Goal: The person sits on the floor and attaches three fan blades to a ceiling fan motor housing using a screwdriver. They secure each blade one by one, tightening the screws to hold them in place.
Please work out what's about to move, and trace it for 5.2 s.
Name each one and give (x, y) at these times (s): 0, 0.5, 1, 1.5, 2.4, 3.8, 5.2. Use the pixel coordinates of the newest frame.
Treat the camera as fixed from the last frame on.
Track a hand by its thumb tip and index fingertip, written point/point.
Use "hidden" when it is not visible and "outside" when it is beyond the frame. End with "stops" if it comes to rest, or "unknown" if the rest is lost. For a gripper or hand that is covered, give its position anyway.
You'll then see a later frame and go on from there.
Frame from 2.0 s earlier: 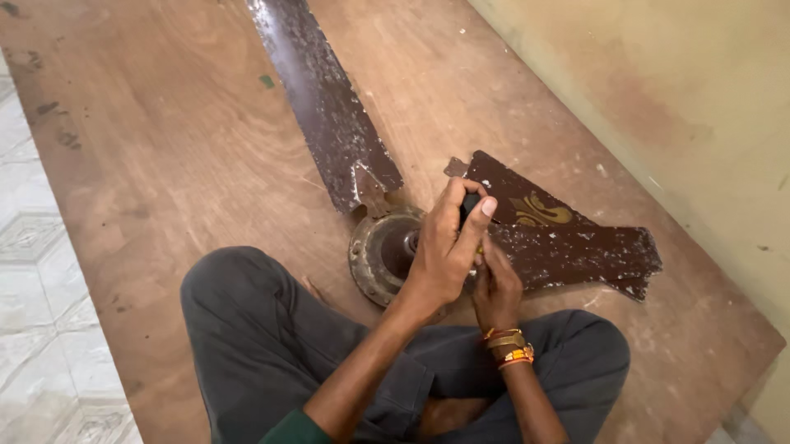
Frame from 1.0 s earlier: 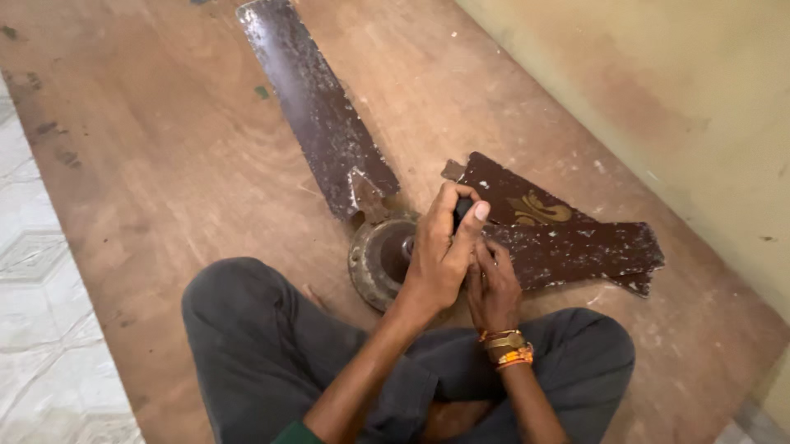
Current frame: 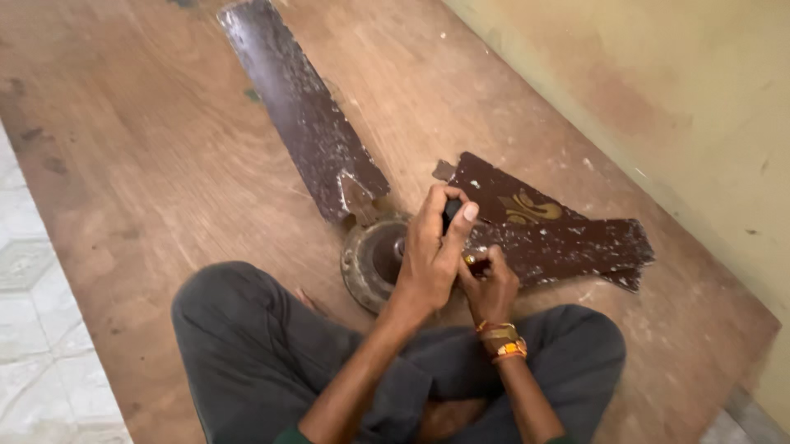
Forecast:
right hand: (458, 255)/(478, 257) (461, 266)/(464, 250) (463, 265)/(465, 261) (459, 263)/(457, 246) (479, 251)/(480, 243) (472, 245)/(471, 230) (462, 243)/(456, 232)

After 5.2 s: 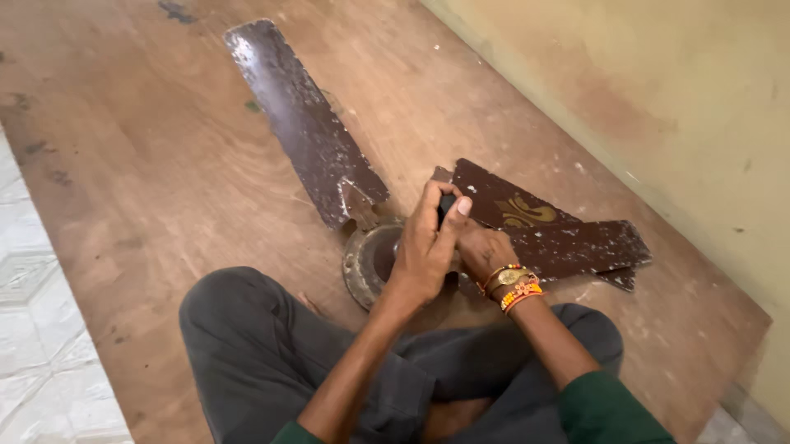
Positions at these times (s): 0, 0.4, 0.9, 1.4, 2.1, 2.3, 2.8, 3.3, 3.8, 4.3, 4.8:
right hand: (458, 242)/(451, 232) (450, 243)/(467, 223) (467, 248)/(462, 227) (465, 247)/(451, 235) (463, 237)/(468, 230) (466, 246)/(461, 226) (463, 242)/(462, 224) (464, 238)/(459, 230) (460, 242)/(456, 230) (458, 238)/(458, 221) (450, 235)/(451, 214)

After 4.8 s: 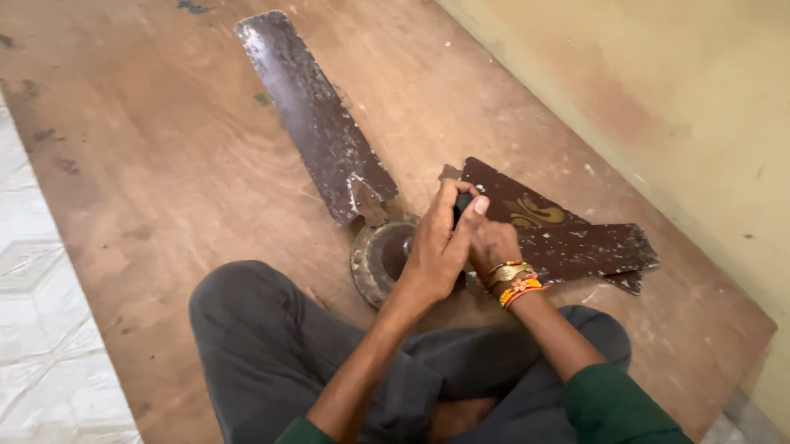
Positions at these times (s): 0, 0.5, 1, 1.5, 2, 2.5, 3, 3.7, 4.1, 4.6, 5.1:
brown ceiling fan with downrod: (400, 261) (399, 261) (396, 261) (397, 259) (399, 257) (403, 248) (402, 252) (407, 234) (405, 252) (401, 279) (410, 281)
left hand: (480, 202)/(471, 197) (479, 203)/(472, 197) (477, 201)/(470, 197) (477, 201)/(467, 196) (480, 199)/(473, 200) (478, 207)/(475, 201) (473, 210)/(471, 204) (485, 210)/(482, 199) (474, 209)/(469, 203) (492, 227)/(482, 220) (492, 235)/(481, 224)
right hand: (458, 236)/(458, 215) (458, 236)/(457, 228) (461, 239)/(458, 228) (463, 239)/(456, 226) (457, 244)/(451, 233) (455, 251)/(454, 242) (464, 249)/(467, 245) (449, 244)/(450, 226) (442, 249)/(447, 243) (417, 303)/(424, 313) (428, 299)/(430, 308)

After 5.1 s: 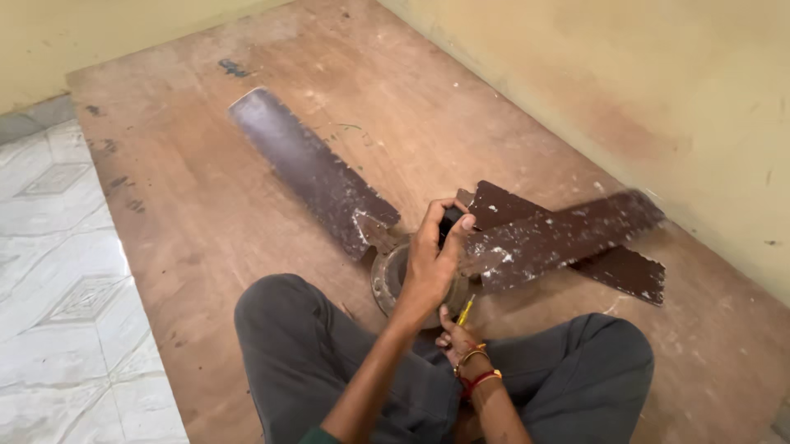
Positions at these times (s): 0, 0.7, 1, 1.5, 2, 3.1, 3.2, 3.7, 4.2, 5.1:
brown ceiling fan with downrod: (417, 281) (413, 284) (413, 284) (419, 281) (434, 260) (399, 239) stops
yellow screwdriver: (463, 314) (467, 306) (455, 332) (458, 317) (470, 289) (496, 283) (492, 272) (483, 252) (479, 252) (465, 245)
left hand: (468, 218)/(463, 213) (462, 205)/(450, 204) (460, 206)/(443, 200) (430, 190)/(430, 186) (458, 166)/(452, 159) (437, 179)/(426, 167) (431, 176)/(424, 157) (440, 181)/(428, 167) stops
right hand: (442, 308)/(445, 318) (452, 297)/(454, 321) (446, 310)/(443, 316) (440, 312)/(446, 328) (459, 281)/(462, 302) (493, 287)/(500, 278) (495, 273)/(500, 266) (483, 246)/(492, 246) (481, 245)/(489, 246) (457, 249)/(460, 224)

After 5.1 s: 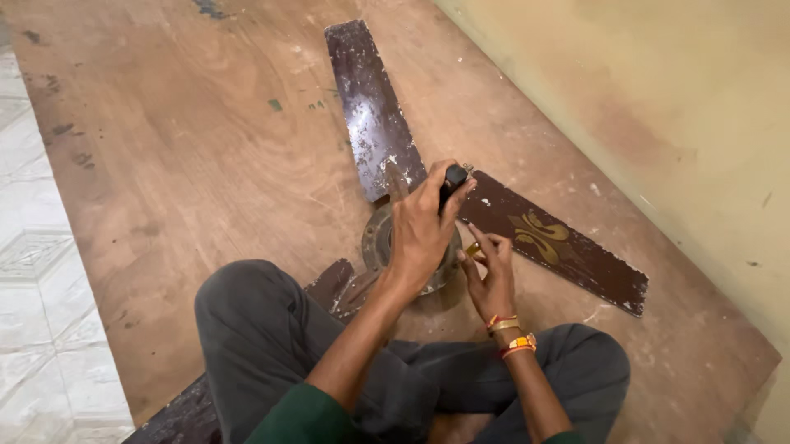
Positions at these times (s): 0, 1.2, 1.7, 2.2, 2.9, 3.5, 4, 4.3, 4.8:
right hand: (463, 253)/(470, 226) (479, 251)/(481, 230) (469, 252)/(473, 236) (467, 255)/(474, 236) (482, 236)/(491, 224) (472, 234)/(478, 224) (462, 239)/(459, 224) (469, 235)/(477, 212) (470, 234)/(469, 215)

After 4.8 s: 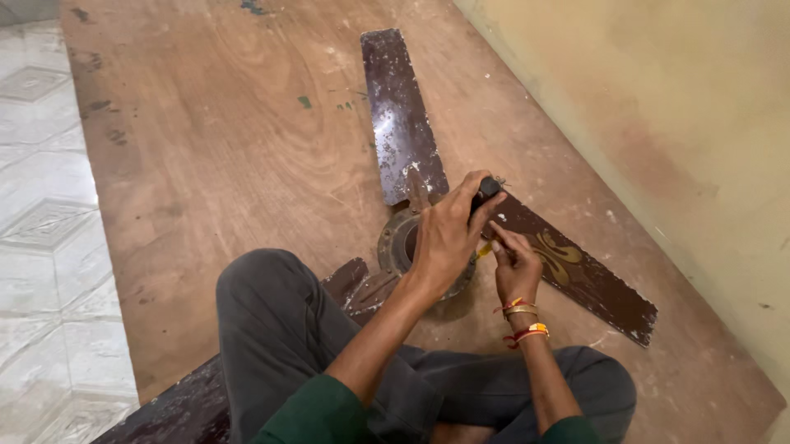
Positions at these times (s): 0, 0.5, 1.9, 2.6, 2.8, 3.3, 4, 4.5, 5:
brown ceiling fan with downrod: (427, 252) (428, 252) (439, 254) (448, 255) stops
yellow screwdriver: (486, 249) (490, 245) (486, 267) (476, 264) (477, 263) (477, 262) (464, 266) (465, 264) (478, 264)
right hand: (490, 244)/(491, 225) (496, 237)/(502, 219) (472, 265)/(485, 269) (478, 269)/(476, 259) (478, 271)/(477, 258) (473, 269)/(479, 261) (478, 277)/(472, 261) (477, 273)/(472, 262) (469, 266)/(478, 259)

